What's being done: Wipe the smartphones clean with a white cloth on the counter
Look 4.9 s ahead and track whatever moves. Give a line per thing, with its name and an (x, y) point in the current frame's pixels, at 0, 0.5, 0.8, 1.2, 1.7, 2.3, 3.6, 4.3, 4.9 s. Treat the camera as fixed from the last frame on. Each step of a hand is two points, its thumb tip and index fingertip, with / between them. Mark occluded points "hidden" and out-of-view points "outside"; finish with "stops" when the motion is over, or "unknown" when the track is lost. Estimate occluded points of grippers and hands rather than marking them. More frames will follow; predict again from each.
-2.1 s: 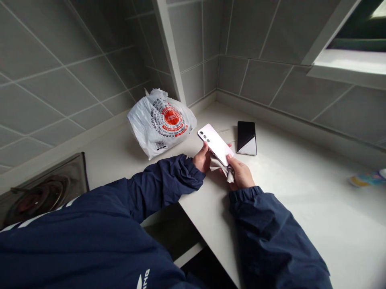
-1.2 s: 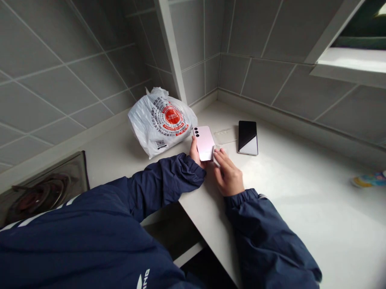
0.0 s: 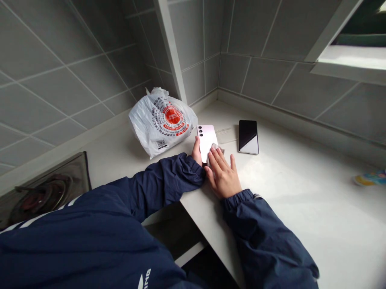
pale pink smartphone: (208, 144) (222, 150) (223, 157) (221, 149) (214, 145) (222, 158) (220, 153) stops
white cloth: (216, 153) (228, 149) (239, 145) (224, 154) (216, 154) (233, 148) (227, 149) stops
left hand: (198, 137)/(213, 136) (211, 145)/(224, 141) (217, 153)/(229, 142) (210, 143)/(224, 143) (203, 137)/(219, 142) (214, 149)/(226, 142) (211, 143)/(226, 141) stops
right hand: (207, 168)/(207, 153) (209, 167)/(219, 146) (214, 165)/(230, 144) (208, 168)/(209, 150) (204, 172)/(202, 157) (211, 166)/(219, 147) stops

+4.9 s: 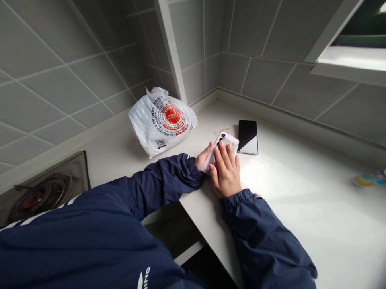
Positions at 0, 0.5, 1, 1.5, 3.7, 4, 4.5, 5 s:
pale pink smartphone: (220, 153) (223, 163) (220, 150) (216, 146) (222, 166) (219, 159) (217, 147) (213, 147)
white cloth: (227, 150) (243, 150) (224, 151) (216, 154) (243, 146) (231, 148) (218, 152) (218, 153)
left hand: (211, 144)/(225, 143) (219, 154)/(235, 148) (210, 142)/(226, 144) (205, 138)/(221, 146) (220, 157)/(234, 153) (211, 147)/(226, 146) (205, 140)/(222, 144) (203, 139)/(221, 142)
right hand: (211, 166)/(216, 147) (219, 163)/(235, 144) (208, 167)/(210, 150) (203, 171)/(202, 155) (220, 162)/(227, 141) (209, 167)/(213, 146) (204, 171)/(210, 148) (209, 167)/(205, 156)

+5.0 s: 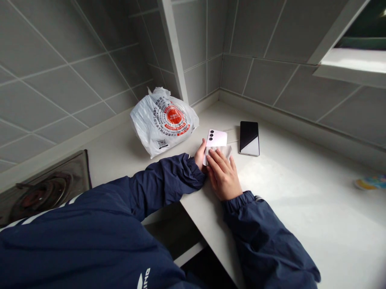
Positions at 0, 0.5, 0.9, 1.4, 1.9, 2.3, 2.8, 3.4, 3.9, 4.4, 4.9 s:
pale pink smartphone: (215, 148) (218, 149) (213, 147) (217, 147) (223, 155) (223, 158) (221, 157) (215, 148) (213, 148) (215, 150) (215, 150)
white cloth: (220, 153) (219, 154) (219, 153) (219, 154) (231, 149) (237, 148) (235, 148) (218, 154) (219, 155) (221, 153) (219, 151)
left hand: (204, 140)/(223, 142) (206, 141)/(223, 143) (202, 139)/(219, 143) (205, 141)/(222, 144) (212, 148)/(227, 143) (218, 152)/(236, 148) (214, 147)/(232, 145) (204, 141)/(220, 141) (202, 141)/(217, 141) (205, 143)/(220, 141) (206, 143)/(224, 142)
right hand: (210, 168)/(206, 156) (207, 169)/(206, 157) (214, 168)/(208, 157) (205, 170)/(204, 154) (212, 167)/(218, 147) (216, 165)/(227, 145) (217, 164)/(227, 144) (207, 172)/(205, 156) (209, 169)/(207, 155) (213, 167)/(213, 151) (213, 166)/(214, 151)

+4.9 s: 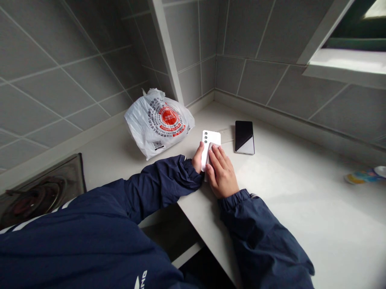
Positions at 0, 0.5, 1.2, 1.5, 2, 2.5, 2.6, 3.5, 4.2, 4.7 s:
pale pink smartphone: (210, 150) (211, 150) (215, 155) (217, 158) (217, 156) (210, 149) (209, 149) (210, 149) (211, 148) (211, 145)
white cloth: (213, 151) (214, 151) (227, 150) (228, 149) (226, 148) (215, 155) (215, 155) (213, 155) (213, 156) (215, 162)
right hand: (208, 166)/(209, 151) (208, 166)/(209, 150) (207, 167)/(212, 147) (211, 166)/(219, 145) (213, 164)/(219, 144) (204, 169)/(200, 158) (204, 169)/(199, 159) (211, 174)/(199, 158) (204, 169)/(200, 156) (220, 164)/(216, 149)

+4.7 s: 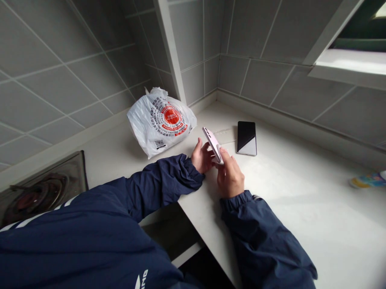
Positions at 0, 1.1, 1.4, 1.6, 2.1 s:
pale pink smartphone: (213, 145) (212, 146) (212, 151) (214, 152) (215, 154)
white cloth: (217, 162) (216, 167) (240, 158) (218, 159) (214, 155)
right hand: (222, 164)/(218, 150) (220, 159)/(223, 173) (247, 156)/(237, 161) (220, 163)/(218, 151) (211, 168)/(210, 150)

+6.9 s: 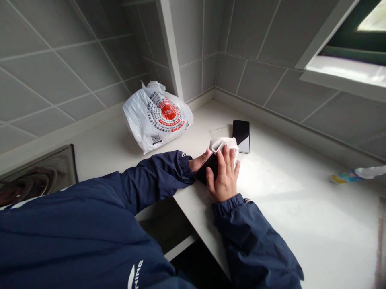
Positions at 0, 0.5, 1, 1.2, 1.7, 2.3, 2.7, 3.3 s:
pale pink smartphone: (213, 164) (212, 152) (212, 157) (213, 159) (212, 163) (214, 159) (210, 152) (206, 148)
white cloth: (224, 148) (207, 162) (211, 157) (217, 154) (222, 149) (218, 153) (214, 149) (205, 159)
left hand: (210, 150)/(229, 148) (199, 138)/(224, 153) unknown
right hand: (209, 169)/(220, 149) (196, 178)/(195, 162) (200, 174)/(199, 158) (206, 170)/(207, 152) (210, 167)/(216, 149) (206, 168)/(208, 150) (208, 166)/(207, 153) (198, 173)/(196, 160)

